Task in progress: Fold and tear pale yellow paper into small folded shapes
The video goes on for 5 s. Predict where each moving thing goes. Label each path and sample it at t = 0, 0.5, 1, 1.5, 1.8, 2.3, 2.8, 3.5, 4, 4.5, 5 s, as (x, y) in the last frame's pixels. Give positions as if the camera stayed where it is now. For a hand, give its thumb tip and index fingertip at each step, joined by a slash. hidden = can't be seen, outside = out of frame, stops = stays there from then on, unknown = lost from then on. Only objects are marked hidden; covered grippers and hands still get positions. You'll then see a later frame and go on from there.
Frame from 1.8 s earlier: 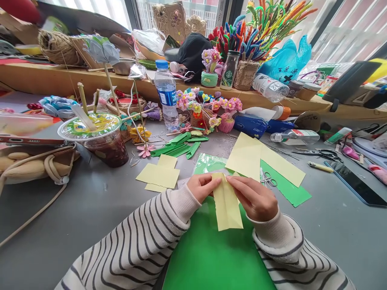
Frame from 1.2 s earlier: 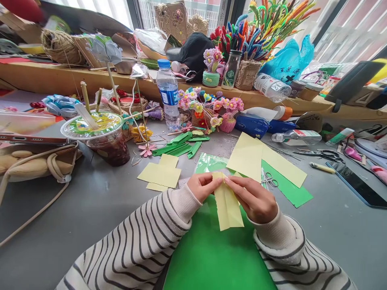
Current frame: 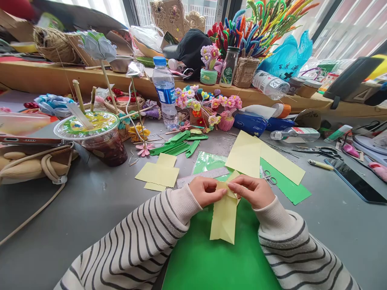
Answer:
creased pale yellow paper strip: (224, 213) (223, 213) (221, 212) (221, 213) (220, 215) (220, 212) (219, 212) (226, 186) (226, 170) (221, 165) (218, 167)
left hand: (230, 193)/(228, 196) (231, 192)/(229, 197) (231, 193)/(228, 195) (230, 192)/(226, 196) (231, 194)/(225, 199) (231, 190)/(229, 193) (230, 190)/(228, 192) (226, 187)/(222, 185) (221, 179)/(228, 185) (222, 173)/(220, 180) (229, 186)/(226, 189)
right hand: (229, 185)/(229, 188) (229, 184)/(229, 188) (229, 184)/(228, 187) (229, 183)/(233, 191) (229, 185)/(234, 196) (231, 185)/(236, 197) (230, 188)/(235, 199) (243, 173)/(243, 176) (245, 169)/(252, 175) (234, 177)/(238, 188) (230, 181)/(232, 191)

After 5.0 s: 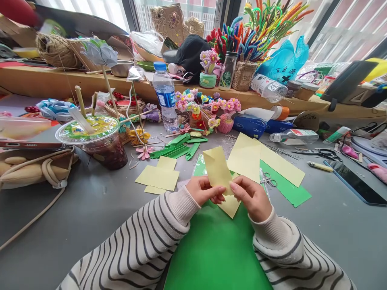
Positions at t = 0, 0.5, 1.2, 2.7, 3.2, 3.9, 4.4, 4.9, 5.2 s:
creased pale yellow paper strip: (218, 170) (222, 173) (227, 177) (229, 174) (232, 173) (224, 167) (221, 169) stops
left hand: (229, 189)/(226, 192) (231, 194)/(228, 198) (232, 198)/(229, 199) (226, 187)/(221, 193) (226, 185)/(224, 188) (224, 181)/(221, 183) (225, 185)/(220, 192) stops
right hand: (231, 184)/(233, 194) (229, 184)/(235, 196) (224, 191)/(222, 190) (229, 185)/(228, 193) (229, 187)/(225, 184) (227, 187)/(228, 194) (225, 191)/(224, 195) stops

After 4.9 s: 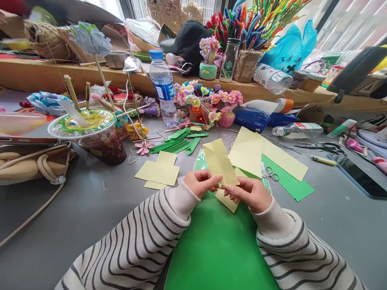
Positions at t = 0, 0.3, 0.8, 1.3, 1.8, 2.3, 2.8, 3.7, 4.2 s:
creased pale yellow paper strip: (220, 164) (222, 164) (225, 163) (221, 161) (228, 164) stops
left hand: (226, 177)/(218, 186) (226, 179)/(219, 188) (226, 177)/(223, 183) (224, 176)/(222, 174) (227, 180)/(220, 182) (228, 183)/(220, 185) (229, 184)/(222, 184) (230, 186)/(225, 182) (229, 186)/(217, 175)
right hand: (226, 188)/(223, 190) (227, 187)/(224, 192) (226, 184)/(224, 189) (240, 181)/(230, 171) (238, 185)/(228, 181) (233, 184)/(229, 184) (233, 180)/(230, 180) (232, 179)/(238, 172) (229, 179)/(232, 191)

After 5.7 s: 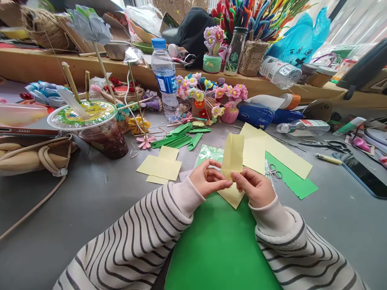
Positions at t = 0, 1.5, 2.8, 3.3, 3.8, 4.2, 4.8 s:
creased pale yellow paper strip: (232, 158) (221, 158) (216, 157) (216, 157) (217, 158) (222, 161) (222, 160)
left hand: (234, 185)/(221, 169) (230, 176)/(228, 175) (227, 170)/(224, 176) (227, 171)/(224, 174) (229, 173)/(226, 177) (231, 177)/(230, 175) (234, 182)/(231, 178)
right hand: (233, 174)/(237, 185) (231, 178)/(232, 184) (229, 178)/(229, 187) (231, 178)/(231, 190) (228, 181)/(232, 192) (234, 176)/(234, 187) (232, 176)/(234, 185)

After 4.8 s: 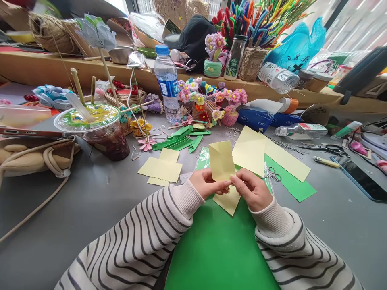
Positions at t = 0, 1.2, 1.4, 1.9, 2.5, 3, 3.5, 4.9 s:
creased pale yellow paper strip: (222, 163) (233, 167) (235, 167) (235, 165) (229, 164) (229, 161) (228, 160) (219, 190)
left hand: (234, 184)/(231, 181) (237, 186)/(229, 193) (236, 184)/(228, 192) (236, 187)/(227, 193) (234, 183)/(229, 189) (233, 181)/(226, 188) (232, 179)/(224, 188) (227, 175)/(226, 179)
right hand: (232, 178)/(234, 187) (232, 175)/(238, 188) (232, 176)/(238, 188) (234, 175)/(237, 187) (235, 176)/(236, 187) (232, 179)/(234, 185) (239, 173)/(236, 176) (232, 177)/(232, 181)

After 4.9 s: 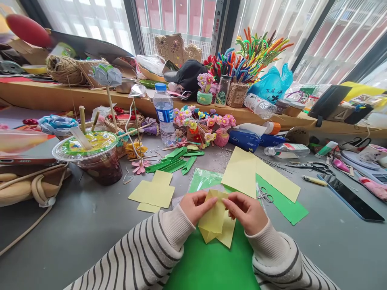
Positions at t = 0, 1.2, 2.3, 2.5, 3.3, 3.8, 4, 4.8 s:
creased pale yellow paper strip: (213, 216) (220, 221) (216, 224) (214, 225) (211, 226) (210, 228) (211, 229) (212, 224)
left hand: (220, 199)/(219, 203) (218, 196)/(219, 205) (216, 195)/(215, 207) (217, 196)/(214, 206) (220, 200)/(217, 204) (218, 200)/(217, 204) (218, 200)/(216, 200) (222, 210)/(215, 204)
right hand: (224, 201)/(225, 205) (229, 208)/(221, 197) (225, 212)/(216, 203) (225, 213)/(215, 203) (220, 206)/(216, 200) (220, 208)/(216, 203) (220, 210)/(217, 203) (223, 208)/(222, 202)

